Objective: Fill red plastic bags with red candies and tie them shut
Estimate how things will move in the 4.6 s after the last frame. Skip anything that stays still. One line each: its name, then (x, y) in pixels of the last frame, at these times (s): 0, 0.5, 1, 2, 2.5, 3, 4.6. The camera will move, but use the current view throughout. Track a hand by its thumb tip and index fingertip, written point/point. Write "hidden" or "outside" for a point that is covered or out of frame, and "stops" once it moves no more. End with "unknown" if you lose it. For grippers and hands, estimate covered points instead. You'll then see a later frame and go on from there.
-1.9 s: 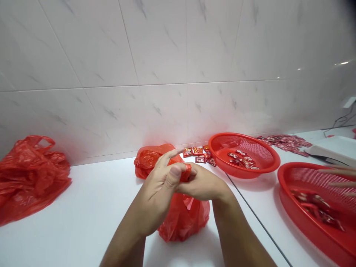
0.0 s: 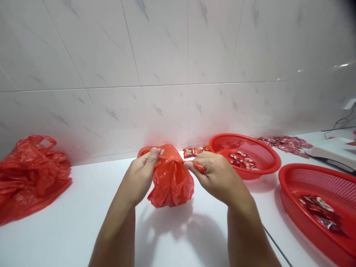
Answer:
red plastic bag: (171, 182) (210, 221) (189, 196) (198, 199) (181, 198) (184, 193) hidden
left hand: (163, 149)/(167, 156) (167, 158)/(163, 150) unknown
right hand: (185, 162)/(199, 180) (207, 174)/(219, 196) (208, 172)/(215, 191) (204, 163)/(191, 172) (212, 153)/(219, 173) (202, 158)/(197, 172) (186, 181)/(185, 183)

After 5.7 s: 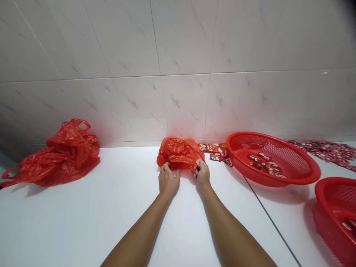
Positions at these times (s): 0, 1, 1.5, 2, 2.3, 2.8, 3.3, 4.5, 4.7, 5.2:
red plastic bag: (190, 154) (214, 156) (222, 173) (201, 203) (201, 197) (221, 175) (200, 180) (202, 193) (199, 188) (197, 198)
left hand: (176, 170)/(170, 163) (178, 173)/(169, 164) (200, 193)/(200, 183) (175, 175)/(178, 175) (179, 175)/(178, 175) (172, 169)/(171, 177) (192, 182)/(195, 177) (190, 205)/(192, 182) (173, 190)/(177, 167) (186, 206)/(187, 191)
right hand: (197, 161)/(197, 167) (244, 171)/(238, 169) (244, 172)/(236, 169) (226, 174)/(230, 172) (191, 235)/(190, 216) (235, 176)/(224, 177) (212, 190)/(202, 182) (216, 190)/(218, 184) (210, 214)/(215, 177) (216, 199)/(213, 180)

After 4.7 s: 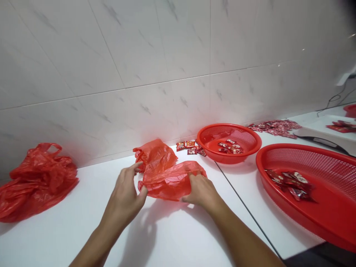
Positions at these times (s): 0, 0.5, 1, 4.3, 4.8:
red plastic bag: (173, 182) (177, 193) (176, 198) (184, 202) (179, 202)
handful of red wrapped candies: (290, 184) (290, 184) (290, 184) (276, 157) (184, 186)
left hand: (142, 186)/(143, 167) (165, 201)/(166, 189) (173, 210)/(164, 195) (173, 219)/(167, 199) (170, 216)/(163, 196)
right hand: (183, 201)/(187, 170) (188, 187)/(187, 173) (194, 218)/(188, 192) (263, 156)/(268, 155) (175, 189)/(176, 189)

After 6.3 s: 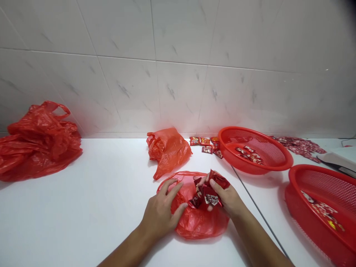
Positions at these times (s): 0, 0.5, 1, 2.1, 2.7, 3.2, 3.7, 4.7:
red plastic bag: (196, 208) (197, 207) (196, 209) (195, 207) (196, 200) (194, 201) (188, 194) (190, 188)
handful of red wrapped candies: (208, 191) (209, 188) (207, 193) hidden (191, 197) (192, 199) (193, 193) (192, 184)
left hand: (183, 202)/(183, 184) (183, 201)/(184, 187) (182, 201)/(184, 187) (183, 201)/(185, 188) (170, 189)/(176, 180) (164, 181)/(168, 177) (148, 171)/(149, 166) (167, 189)/(172, 181)
right hand: (209, 181)/(202, 184) (212, 178)/(206, 177) (217, 176)/(210, 175) unknown

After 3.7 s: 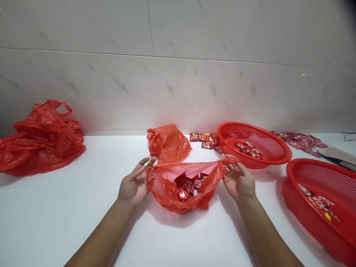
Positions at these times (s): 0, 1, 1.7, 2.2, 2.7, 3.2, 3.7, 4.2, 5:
red plastic bag: (185, 187) (188, 182) (189, 172) (191, 167) (194, 169) (201, 171) (202, 181) (201, 182) (194, 174)
handful of red wrapped candies: (190, 185) (189, 178) hidden hidden hidden hidden hidden hidden hidden
left hand: (147, 166)/(148, 160) (165, 182)/(170, 175) (159, 148)/(157, 143) (163, 140)/(162, 131) (177, 142)/(173, 133) (157, 151)/(165, 142) (173, 193)/(177, 191) (164, 157)/(171, 161) (179, 147)/(177, 152)
right hand: (235, 159)/(225, 158) (205, 176)/(209, 165) (231, 134)/(224, 129) (205, 136)/(206, 127) (188, 143)/(195, 147) (226, 131)/(222, 123) (233, 169)/(215, 153) (233, 157)/(221, 134) (196, 153)/(199, 119)

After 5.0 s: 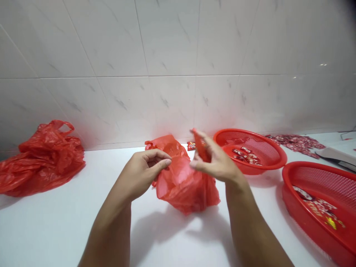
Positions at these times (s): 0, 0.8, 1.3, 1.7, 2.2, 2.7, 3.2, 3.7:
red plastic bag: (188, 185) (189, 180) (173, 195) (182, 197) (177, 191) (174, 192) (187, 175) (182, 189)
left hand: (172, 160)/(172, 164) (189, 178)/(192, 158) (171, 179)/(176, 181) (169, 155)/(178, 155) (179, 165)/(180, 158) (175, 163)/(170, 169) (153, 158)/(149, 165) (178, 158)/(179, 162)
right hand: (188, 165)/(191, 131) (192, 146)/(180, 163) (183, 183)/(185, 184) (183, 161)/(178, 168) (184, 160)/(176, 169) (182, 171)/(173, 173) (211, 159)/(209, 164) (183, 166)/(186, 179)

